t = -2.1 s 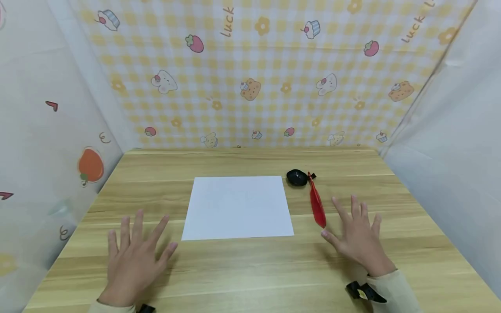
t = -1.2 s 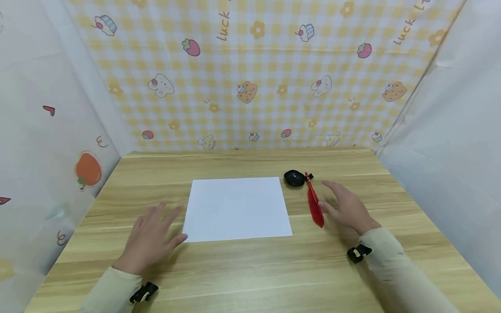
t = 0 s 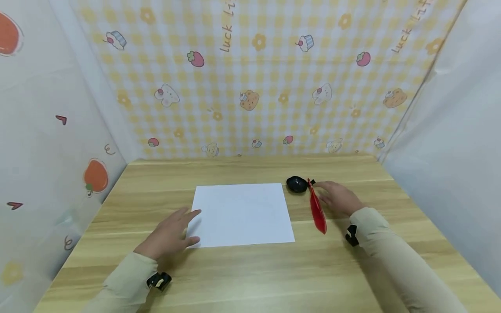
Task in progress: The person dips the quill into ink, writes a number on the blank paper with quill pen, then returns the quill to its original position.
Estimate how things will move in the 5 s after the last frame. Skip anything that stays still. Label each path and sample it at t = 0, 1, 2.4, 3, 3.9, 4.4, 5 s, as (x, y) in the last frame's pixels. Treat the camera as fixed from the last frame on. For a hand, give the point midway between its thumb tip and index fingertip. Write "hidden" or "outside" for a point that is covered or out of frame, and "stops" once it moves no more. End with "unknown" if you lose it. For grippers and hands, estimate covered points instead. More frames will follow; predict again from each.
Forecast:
red feather quill pen: (316, 208) (316, 208) (317, 208) (314, 205) (313, 193) (317, 187) (323, 179)
right hand: (314, 192) (312, 192) (310, 195) (312, 193) (309, 185) (306, 181) (308, 176)

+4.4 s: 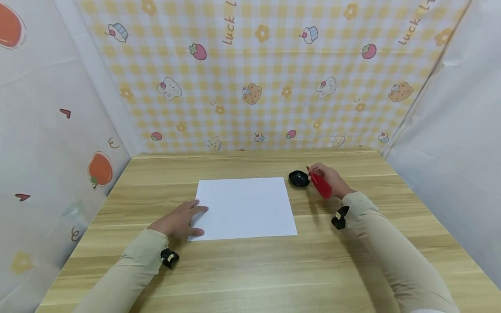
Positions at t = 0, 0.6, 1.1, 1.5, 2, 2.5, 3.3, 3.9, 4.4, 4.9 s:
red feather quill pen: (319, 182) (325, 174) (334, 168) (332, 167) (329, 166) (325, 166) (321, 166) (323, 164) (321, 162) (312, 165)
right hand: (309, 176) (310, 171) (311, 168) (308, 168) (305, 171) (303, 174) (302, 175) (302, 171) (297, 169) (287, 173)

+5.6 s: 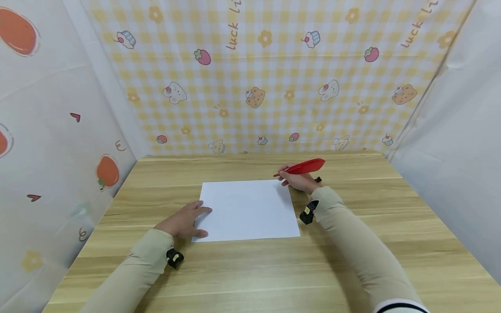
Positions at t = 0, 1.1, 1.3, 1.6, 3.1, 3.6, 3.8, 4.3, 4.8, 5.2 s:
red feather quill pen: (300, 169) (281, 172) (278, 173) (276, 173) (265, 173) stops
right hand: (276, 173) (258, 179) (256, 179) (254, 180) (246, 180) stops

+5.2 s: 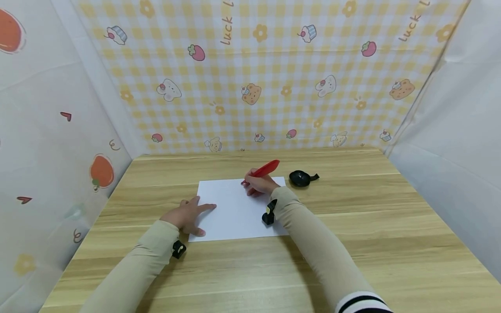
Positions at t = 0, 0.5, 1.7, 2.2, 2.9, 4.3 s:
red feather quill pen: (262, 171) (262, 173) (261, 176) (261, 178) (262, 181) (262, 184)
right hand: (242, 180) (242, 182) (240, 187) (240, 190) (240, 194) (240, 198)

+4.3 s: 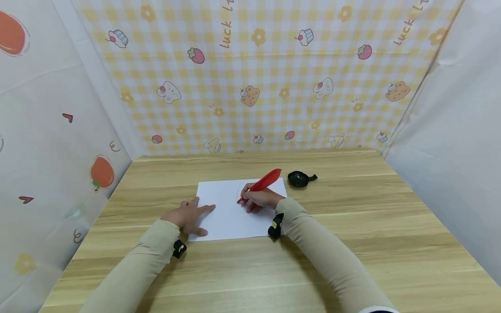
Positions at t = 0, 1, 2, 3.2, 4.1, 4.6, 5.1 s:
red feather quill pen: (261, 184) (262, 188) (264, 192) (267, 196) (271, 194) stops
right hand: (239, 199) (240, 204) (242, 209) (247, 216) (253, 218) (256, 217) (257, 216)

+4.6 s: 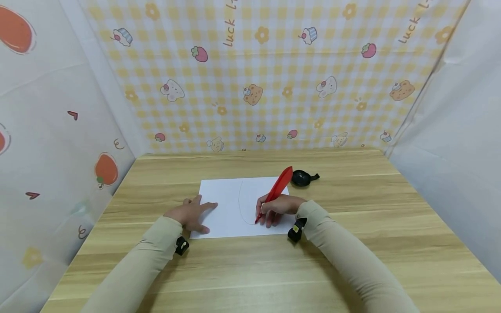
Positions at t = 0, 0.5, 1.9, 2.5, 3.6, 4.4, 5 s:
red feather quill pen: (275, 192) (276, 191) (278, 186) (277, 185) (277, 180) stops
right hand: (258, 215) (259, 214) (262, 209) (262, 208) (261, 202) (259, 196) (257, 194)

